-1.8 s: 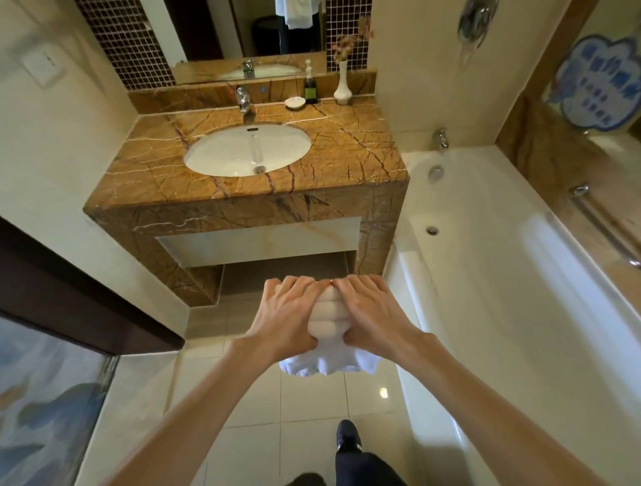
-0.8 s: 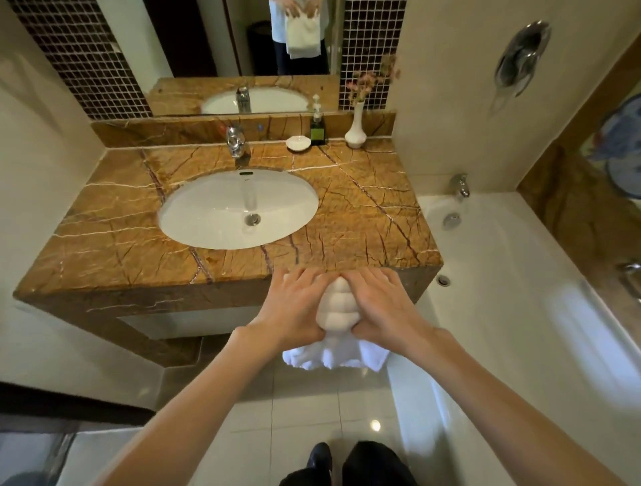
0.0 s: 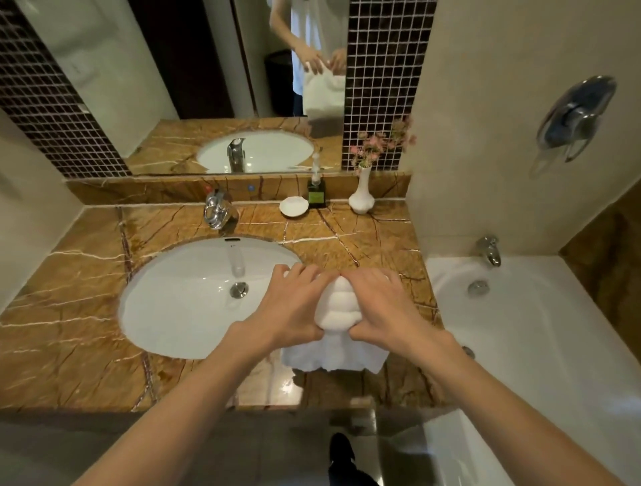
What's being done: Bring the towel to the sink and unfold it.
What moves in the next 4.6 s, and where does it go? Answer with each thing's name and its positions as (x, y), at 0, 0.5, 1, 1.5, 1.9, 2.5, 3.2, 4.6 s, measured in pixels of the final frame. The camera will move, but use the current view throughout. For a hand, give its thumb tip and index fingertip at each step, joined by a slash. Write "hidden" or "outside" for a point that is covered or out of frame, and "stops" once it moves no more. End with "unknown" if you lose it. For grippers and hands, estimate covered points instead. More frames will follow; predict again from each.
white hand towel: (338, 323) (343, 275) (362, 228) (357, 230) (353, 249) (356, 251) (357, 255) (355, 285)
left hand: (328, 327)/(339, 268) (335, 279)/(343, 230) (354, 233)/(364, 187) (342, 269)/(354, 223) (345, 299)/(350, 263) (354, 260)/(353, 239) (325, 240)/(327, 235) (343, 242)/(335, 241)
right hand: (351, 329)/(340, 277) (352, 279)/(344, 236) (370, 233)/(369, 182) (371, 262)/(366, 225) (373, 307)/(366, 267) (366, 257)/(370, 244) (358, 229)/(356, 218) (389, 351)/(382, 335)

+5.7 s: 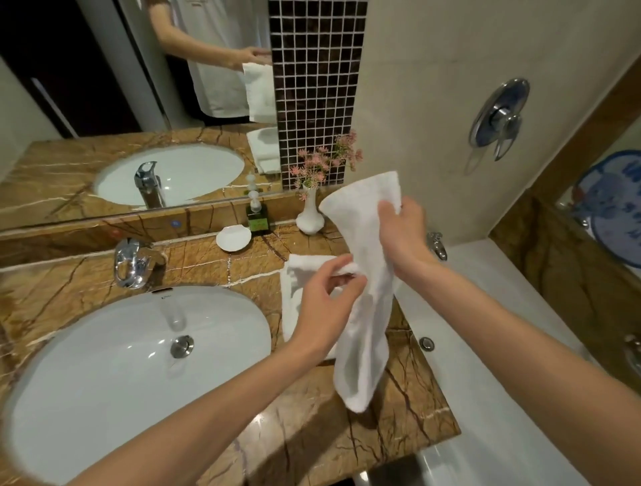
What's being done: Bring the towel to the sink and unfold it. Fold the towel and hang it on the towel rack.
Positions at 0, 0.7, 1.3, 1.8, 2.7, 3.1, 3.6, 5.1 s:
white hand towel: (369, 281) (370, 218) (292, 259) outside hidden outside outside outside
left hand: (362, 273)/(354, 252) (315, 268)/(307, 250) (79, 111)/(145, 132) unknown
right hand: (385, 200)/(376, 209) (355, 67)/(339, 75) outside unknown

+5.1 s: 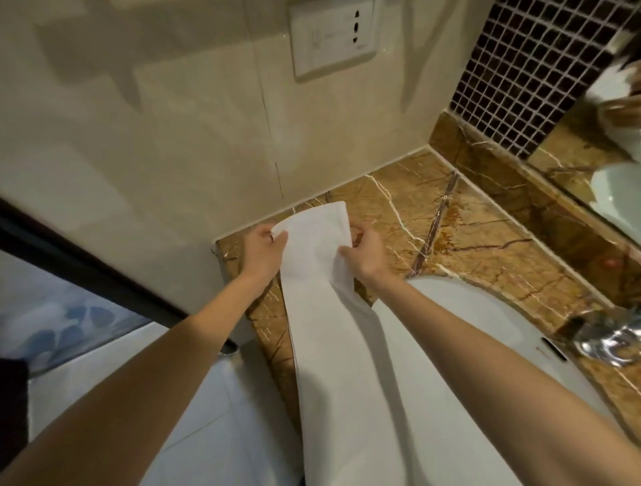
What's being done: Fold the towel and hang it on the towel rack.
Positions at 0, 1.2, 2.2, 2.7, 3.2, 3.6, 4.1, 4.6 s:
white hand towel: (340, 366) (350, 386) (339, 387) (345, 391) (343, 395) (352, 413) (374, 451) (383, 456)
left hand: (284, 233)/(281, 230) (330, 306)/(323, 277) outside/(322, 456) outside outside outside outside outside
right hand: (343, 250)/(345, 224) (337, 306)/(339, 281) outside/(387, 471) outside outside outside outside outside

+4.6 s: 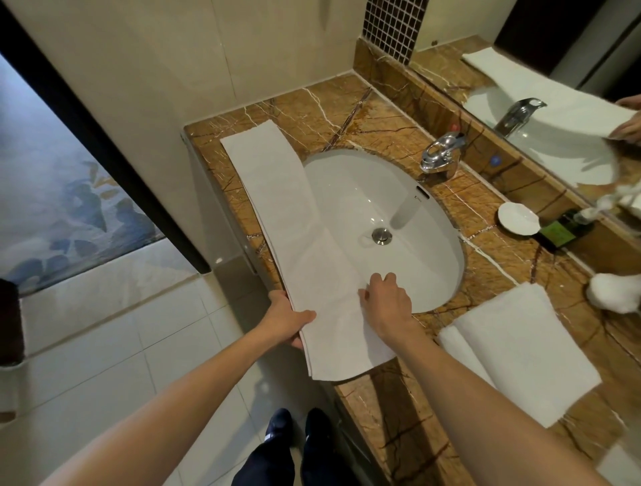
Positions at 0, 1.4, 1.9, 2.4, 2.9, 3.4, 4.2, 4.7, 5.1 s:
white hand towel: (523, 351) (523, 351) (502, 350) (500, 332) (501, 365) (486, 371) (475, 375) (521, 382) (627, 378)
left hand: (315, 313)/(294, 298) (405, 305)/(401, 288) (505, 333)/(505, 307) (490, 292)/(493, 301) (483, 313)/(474, 338) (438, 371)/(432, 357) (557, 346)/(544, 336) outside/(640, 354) outside
right hand: (364, 285)/(374, 286) (434, 296)/(438, 288) (562, 348)/(572, 342) (536, 344)/(543, 337) (471, 421)/(482, 404) (431, 448)/(439, 426) (529, 402)/(546, 403) outside outside

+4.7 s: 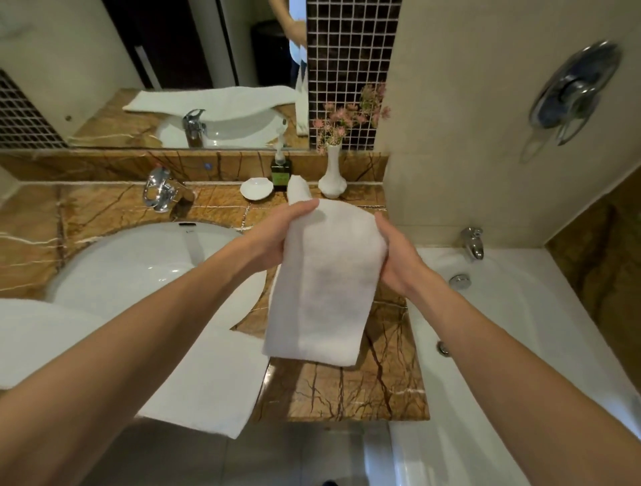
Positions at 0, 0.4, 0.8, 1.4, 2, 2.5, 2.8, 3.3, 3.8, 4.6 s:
white hand towel: (322, 279) (323, 234) (318, 142) outside (275, 142) (20, 316) outside outside outside outside
left hand: (320, 205)/(327, 212) (293, 131)/(295, 126) outside unknown
right hand: (372, 214)/(352, 220) (386, 123)/(373, 120) outside unknown

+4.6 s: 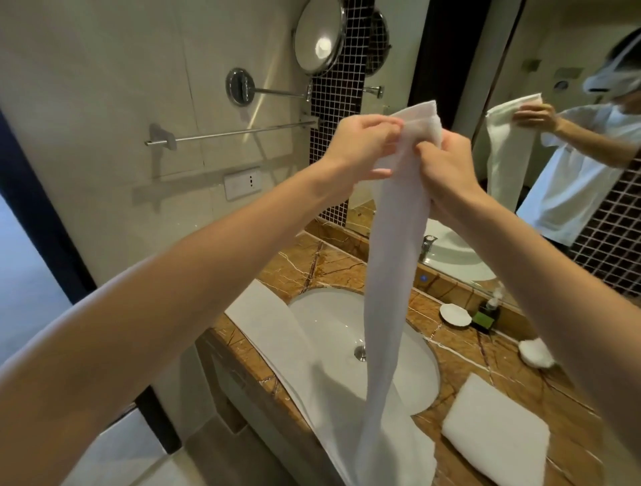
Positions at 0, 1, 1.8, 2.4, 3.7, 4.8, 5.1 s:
white hand towel: (391, 291) (513, 227) (491, 248) (365, 292) (272, 317) (272, 339) (280, 346)
left hand: (396, 132)/(403, 129) (471, 24)/(477, 50) outside/(489, 2) (319, 163)/(328, 171) (230, 267)/(232, 267) (228, 304)/(227, 309) (237, 319)/(237, 323)
right hand: (417, 148)/(398, 142) outside outside (358, 144)/(351, 150) (263, 249)/(265, 256) (271, 298)/(277, 297) (282, 307)/(289, 312)

